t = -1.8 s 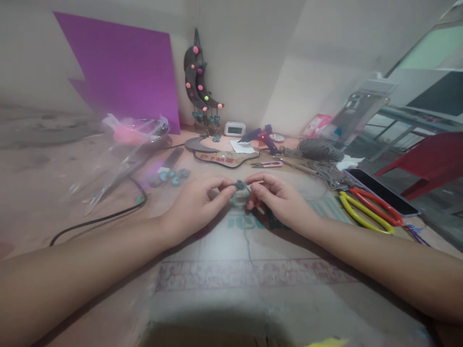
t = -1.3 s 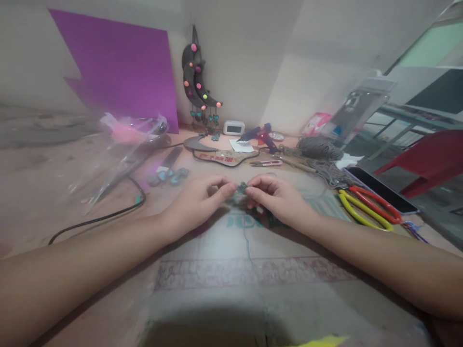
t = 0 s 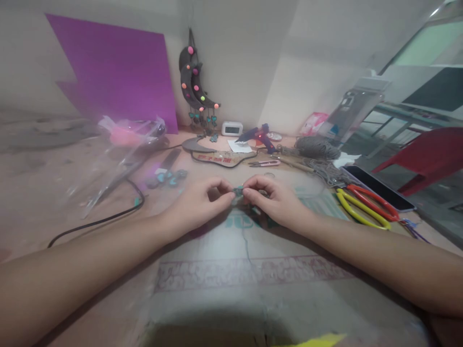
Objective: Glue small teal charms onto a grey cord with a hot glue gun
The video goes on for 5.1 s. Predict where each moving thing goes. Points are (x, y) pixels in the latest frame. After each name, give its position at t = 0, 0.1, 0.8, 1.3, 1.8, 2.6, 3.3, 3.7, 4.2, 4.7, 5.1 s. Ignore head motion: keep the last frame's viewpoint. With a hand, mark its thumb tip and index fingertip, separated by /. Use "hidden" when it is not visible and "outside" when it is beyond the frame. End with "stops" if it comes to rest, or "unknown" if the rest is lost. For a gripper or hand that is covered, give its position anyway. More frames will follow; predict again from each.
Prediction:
teal charm with grey cord: (238, 192) (239, 193) (235, 187) (236, 188) (235, 187) (236, 187) (237, 186) (234, 185) stops
blue hot glue gun: (259, 135) (259, 135) (259, 135) (259, 135) (259, 135) (259, 137) (292, 127) (288, 180) (282, 190) (280, 194) (280, 194)
left hand: (233, 195)/(232, 199) (235, 197)/(234, 201) (231, 191)/(228, 194) (230, 191)/(230, 193) (229, 189)/(228, 192) (230, 190)/(230, 193) (230, 190)/(230, 194) (228, 188)/(227, 192) stops
right hand: (243, 191)/(243, 196) (243, 190)/(244, 195) (243, 192)/(245, 194) (239, 201)/(242, 204) (277, 158)/(273, 157) (261, 146)/(263, 141) (275, 137)/(273, 140) (271, 191)/(273, 191) (264, 200)/(271, 199) stops

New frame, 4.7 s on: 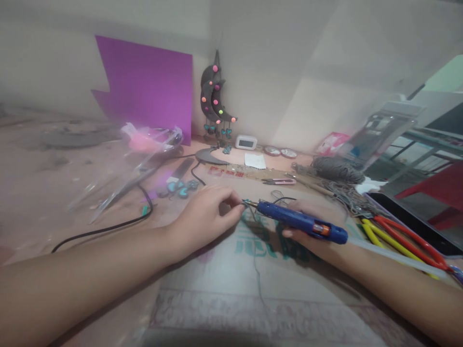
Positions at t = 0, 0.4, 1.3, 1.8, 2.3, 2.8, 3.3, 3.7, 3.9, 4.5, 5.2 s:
blue hot glue gun: (299, 221) (299, 221) (299, 221) (299, 221) (298, 221) (299, 220) (299, 219) (299, 218) (298, 218) (295, 219) (321, 196)
right hand: (278, 228)/(286, 228) (277, 227)/(287, 228) (279, 225)/(289, 228) (279, 224)/(288, 228) (279, 224)/(291, 230) (278, 223)/(291, 229) (279, 221)/(292, 228) (280, 222)/(291, 227) (278, 222)/(289, 226) (277, 223)/(291, 227) (305, 200)/(299, 202)

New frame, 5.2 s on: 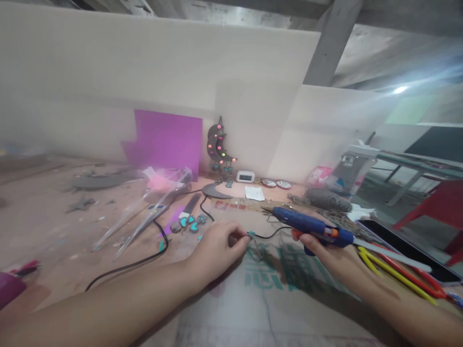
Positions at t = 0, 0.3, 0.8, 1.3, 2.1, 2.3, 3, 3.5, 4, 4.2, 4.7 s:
blue hot glue gun: (310, 227) (306, 193) (267, 174) (267, 184) stops
left hand: (245, 239)/(245, 243) (246, 242)/(246, 244) (247, 241)/(246, 245) (247, 239)/(246, 244) (240, 231)/(240, 235) (241, 231)/(240, 235) (243, 231)/(241, 235) (245, 237)/(243, 240) stops
right hand: (297, 230)/(294, 232) (293, 198)/(300, 214) (263, 179)/(265, 177) (270, 194)/(275, 190) (254, 242)/(252, 226) (255, 238)/(252, 224) (256, 235)/(256, 232) (256, 236)/(256, 233) (257, 236)/(256, 233) (257, 234)/(258, 237) (258, 235)/(256, 233)

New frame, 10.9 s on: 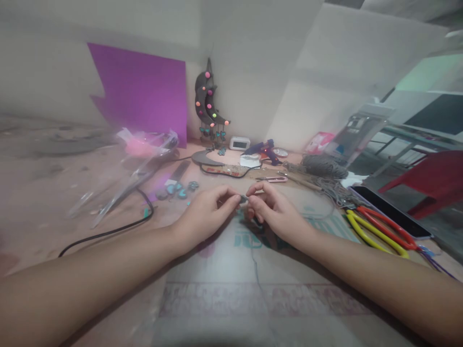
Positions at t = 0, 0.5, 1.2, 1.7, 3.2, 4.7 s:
right hand: (247, 198)/(249, 198) (244, 201)/(241, 193) (243, 199)/(248, 202) (245, 198)/(245, 197) (242, 203)/(247, 217) (248, 198)/(245, 201)

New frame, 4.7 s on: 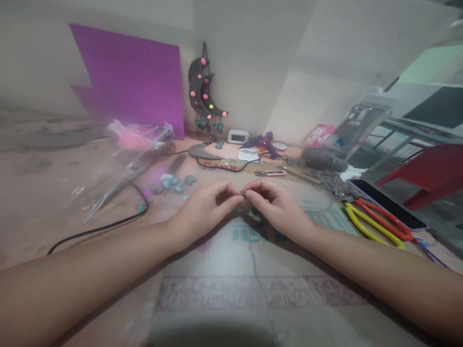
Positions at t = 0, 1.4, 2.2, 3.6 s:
left hand: (243, 197)/(239, 204) (238, 187)/(238, 197) (236, 194)/(240, 196) (236, 189)/(237, 194)
right hand: (246, 191)/(243, 195) (248, 187)/(249, 194) (245, 192)/(244, 198) (241, 200)/(240, 181)

